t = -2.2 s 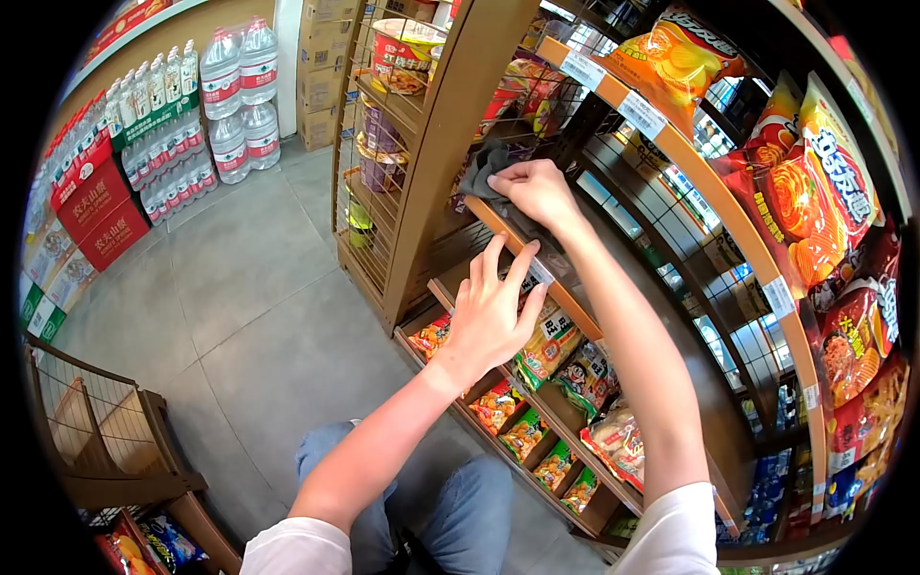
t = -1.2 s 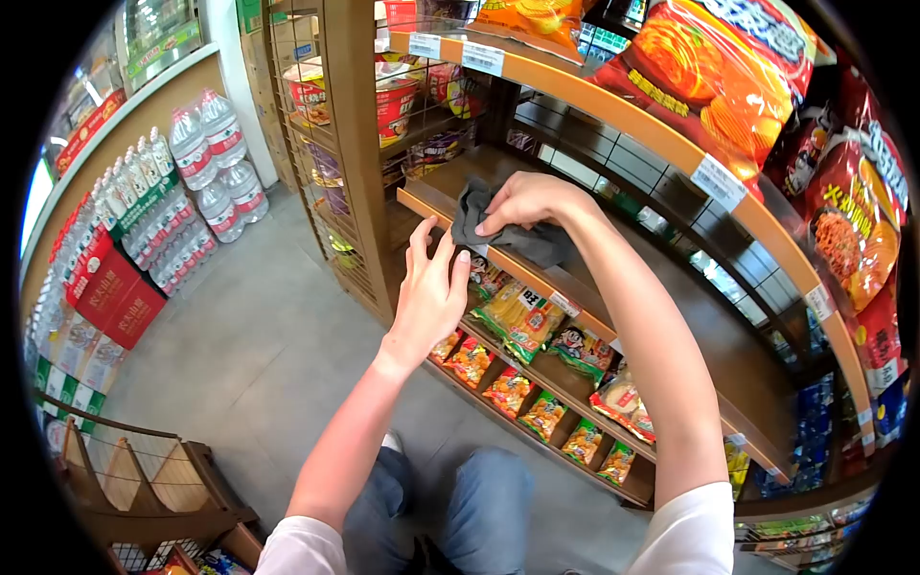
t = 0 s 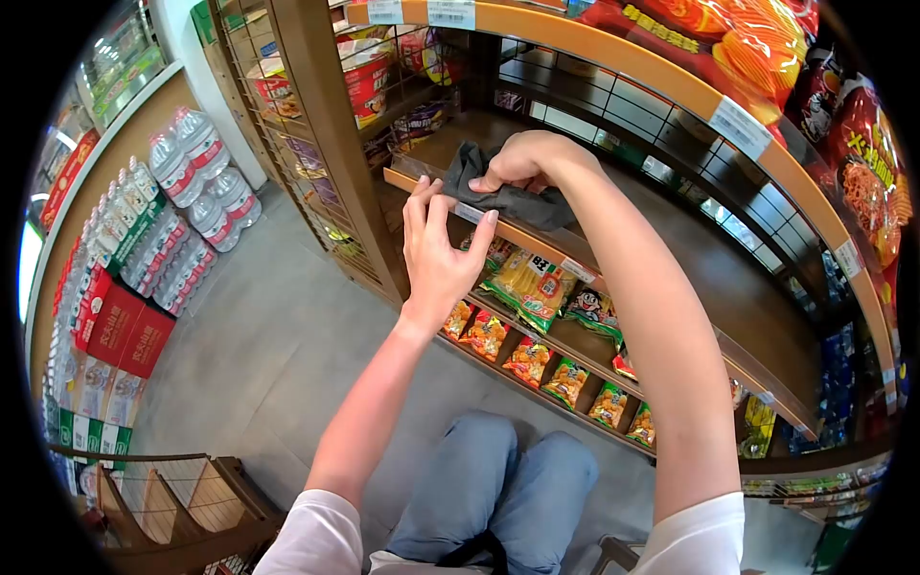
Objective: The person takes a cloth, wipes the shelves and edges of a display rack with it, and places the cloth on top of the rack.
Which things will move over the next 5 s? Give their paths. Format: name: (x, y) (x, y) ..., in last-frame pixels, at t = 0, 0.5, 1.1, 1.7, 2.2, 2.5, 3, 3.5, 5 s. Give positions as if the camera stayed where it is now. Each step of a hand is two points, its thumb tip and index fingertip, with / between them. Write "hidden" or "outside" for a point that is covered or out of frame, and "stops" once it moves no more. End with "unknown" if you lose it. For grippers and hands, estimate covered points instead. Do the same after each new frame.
dark gray cloth: (500, 194) (505, 197) (544, 222) (560, 223) (591, 239) (584, 230) (594, 237) (615, 247) (699, 297)
left hand: (490, 213)/(458, 207) (487, 209)/(458, 199) (486, 210)/(459, 190) (487, 211)/(459, 190) (488, 210)/(459, 191) (487, 216)/(457, 188) (594, 267)/(550, 200) (589, 263)/(552, 212) (662, 309)/(635, 248)
right hand: (467, 191)/(502, 185) (475, 192)/(498, 189) (520, 218)/(540, 218) (520, 220)/(545, 221) (584, 229)/(588, 240) (574, 250)/(571, 245) (571, 239)/(572, 241) (604, 256)/(605, 249) (692, 286)/(692, 300)

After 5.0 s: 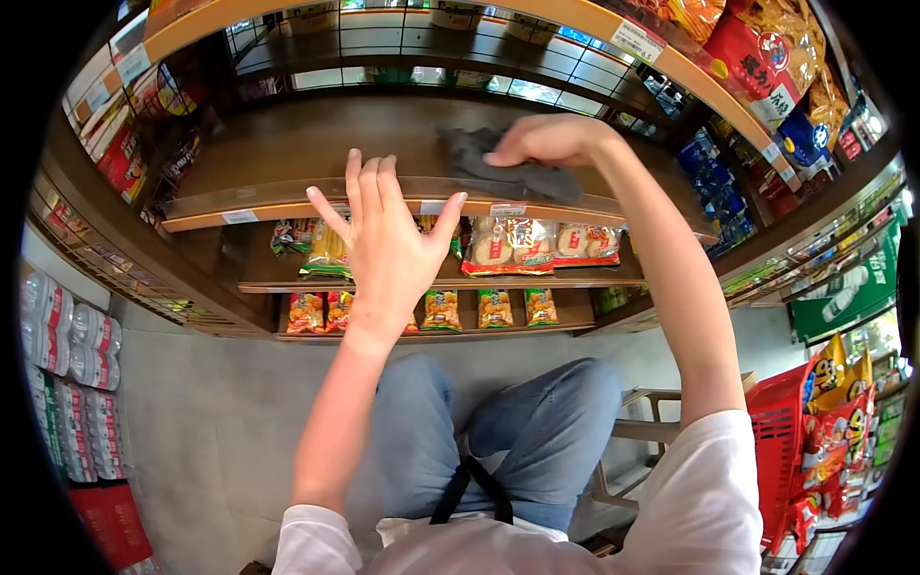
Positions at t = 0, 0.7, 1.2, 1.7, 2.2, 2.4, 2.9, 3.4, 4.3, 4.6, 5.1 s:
dark gray cloth: (500, 168) (525, 174) (513, 170) (607, 182) (612, 186) (610, 184) (611, 187) (626, 196) (676, 207) (658, 202) (694, 209)
left hand: (454, 198)/(393, 156) (505, 201)/(434, 150) (504, 196)/(452, 162) (502, 197)/(455, 168) (498, 198)/(459, 172) (496, 200)/(461, 172) (481, 187)/(457, 163) (638, 236)/(657, 222) (632, 229)/(642, 225) stops
right hand: (486, 161)/(497, 174) (505, 169)/(517, 179) (502, 167)/(516, 176) (598, 188)/(602, 190) (601, 178)/(601, 193) (601, 181)/(598, 190) (602, 179)/(596, 187) (612, 182)/(599, 186) (675, 205)/(672, 214) (658, 205)/(657, 209) (703, 218)/(706, 218)

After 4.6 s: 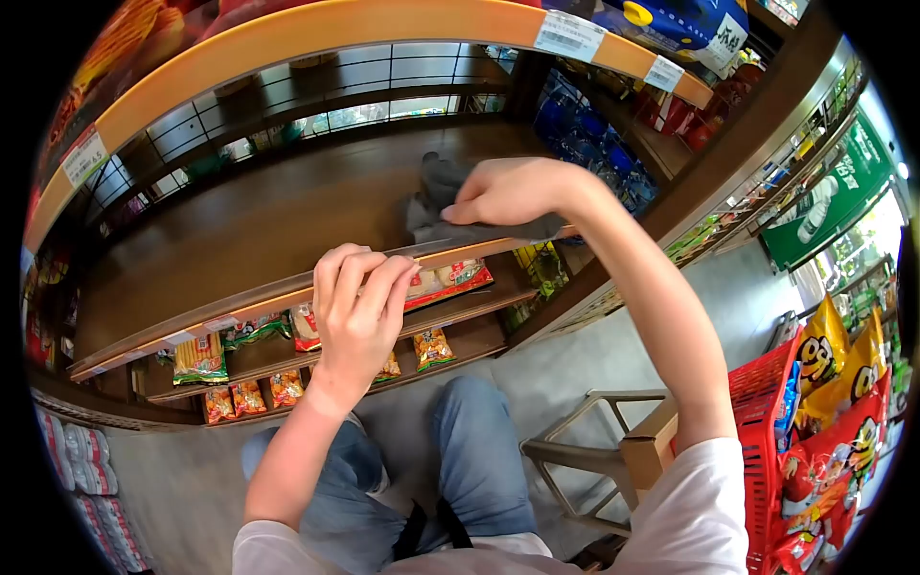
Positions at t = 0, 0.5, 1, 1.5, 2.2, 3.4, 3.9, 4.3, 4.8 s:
dark gray cloth: (457, 211) (556, 188) (439, 164) (273, 193) (73, 308) (83, 341) (80, 349) (83, 348) (87, 337)
left hand: (405, 271)/(402, 265) (407, 271)/(403, 264) (411, 275)/(408, 264) (242, 398)/(213, 381) (114, 409)/(115, 407) (98, 370)/(87, 364) (100, 367)/(89, 365) (98, 367)/(88, 365) (94, 368)/(88, 376)
right hand: (444, 220)/(469, 219) (569, 198)/(583, 193) (348, 204)/(380, 202) (308, 202)/(302, 188) (67, 301)/(62, 290) (78, 360)/(72, 334) (82, 367)/(73, 344) (85, 364)/(76, 339) (90, 359)/(81, 337)

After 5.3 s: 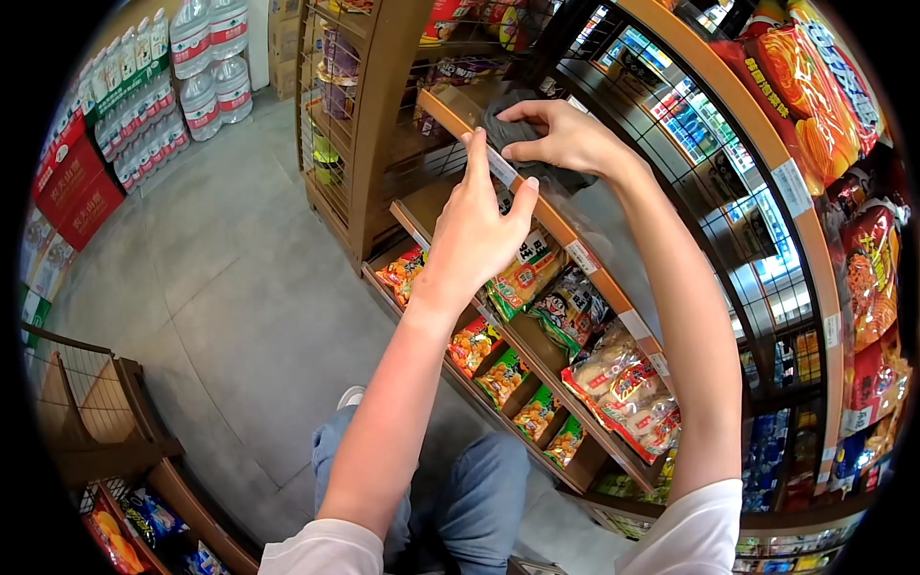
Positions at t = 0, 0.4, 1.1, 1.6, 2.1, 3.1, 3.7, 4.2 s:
dark gray cloth: (517, 139) (524, 147) (560, 179) (578, 200) (588, 208) (619, 238) (639, 248) (650, 268)
left hand: (526, 182)/(471, 136) (518, 185)/(471, 137) (549, 203)/(484, 136) (585, 248)/(507, 146) unknown
right hand: (505, 155)/(501, 121) (520, 173)/(516, 136) (553, 206)/(551, 165) (570, 225)/(561, 186) (582, 237)/(575, 198) (616, 285)/(611, 245) (631, 301)/(625, 260) (633, 306)/(631, 261)

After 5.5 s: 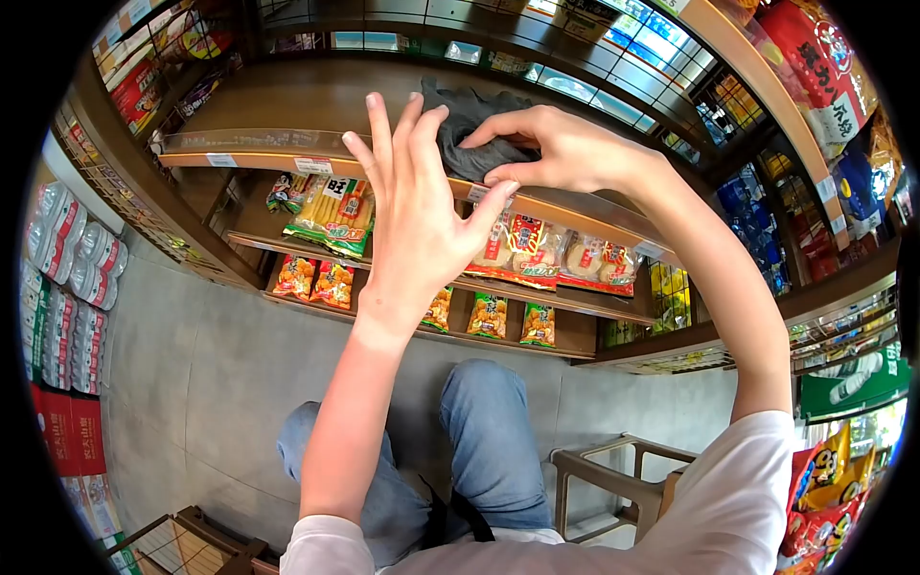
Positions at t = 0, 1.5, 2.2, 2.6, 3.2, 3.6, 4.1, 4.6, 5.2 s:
dark gray cloth: (474, 139) (607, 167) (626, 184) (665, 194) (696, 216) (697, 222) (722, 244) (735, 253) (660, 142)
left hand: (506, 187)/(446, 108) (581, 301)/(619, 279) (633, 299)/(672, 255) (634, 296)/(671, 253) (690, 331)/(719, 282) (702, 309)/(732, 275) (708, 309)/(731, 275) (711, 308)/(728, 274) (700, 342)/(723, 300)
right hand: (493, 186)/(470, 148) (612, 224)/(595, 189) (633, 228)/(616, 188) (667, 245)/(652, 206) (698, 261)/(691, 225) (700, 260)/(693, 228) (722, 272)/(720, 242) (742, 283)/(738, 249) (700, 137)/(703, 118)

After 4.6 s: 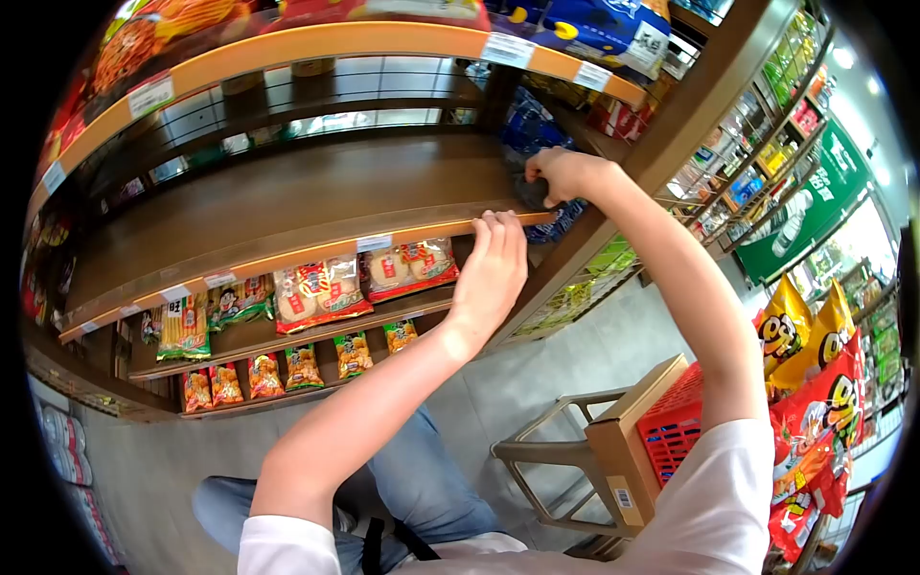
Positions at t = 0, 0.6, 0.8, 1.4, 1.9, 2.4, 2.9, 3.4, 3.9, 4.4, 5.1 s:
dark gray cloth: (528, 184) (355, 137) (226, 164) (92, 441) (66, 371) (73, 352) (79, 348) (99, 347) (102, 347) (126, 337) (125, 338)
left hand: (506, 255)/(504, 212) (459, 304)/(453, 251) (298, 339)/(274, 303) (85, 444)/(66, 419) (61, 367)/(54, 361) (69, 340)/(64, 341) (77, 340)/(73, 338) (100, 338)/(92, 336) (103, 337)/(94, 332) (129, 328)/(118, 324) (130, 327)/(121, 323)
right hand: (550, 208)/(532, 178) (385, 107)/(385, 86) (244, 125)/(260, 100) (73, 380)/(50, 342) (89, 332)/(95, 292) (92, 322)/(100, 298) (89, 327)/(100, 306) (86, 329)/(102, 304) (91, 325)/(102, 300) (90, 325)/(105, 294) (130, 297)/(147, 279)

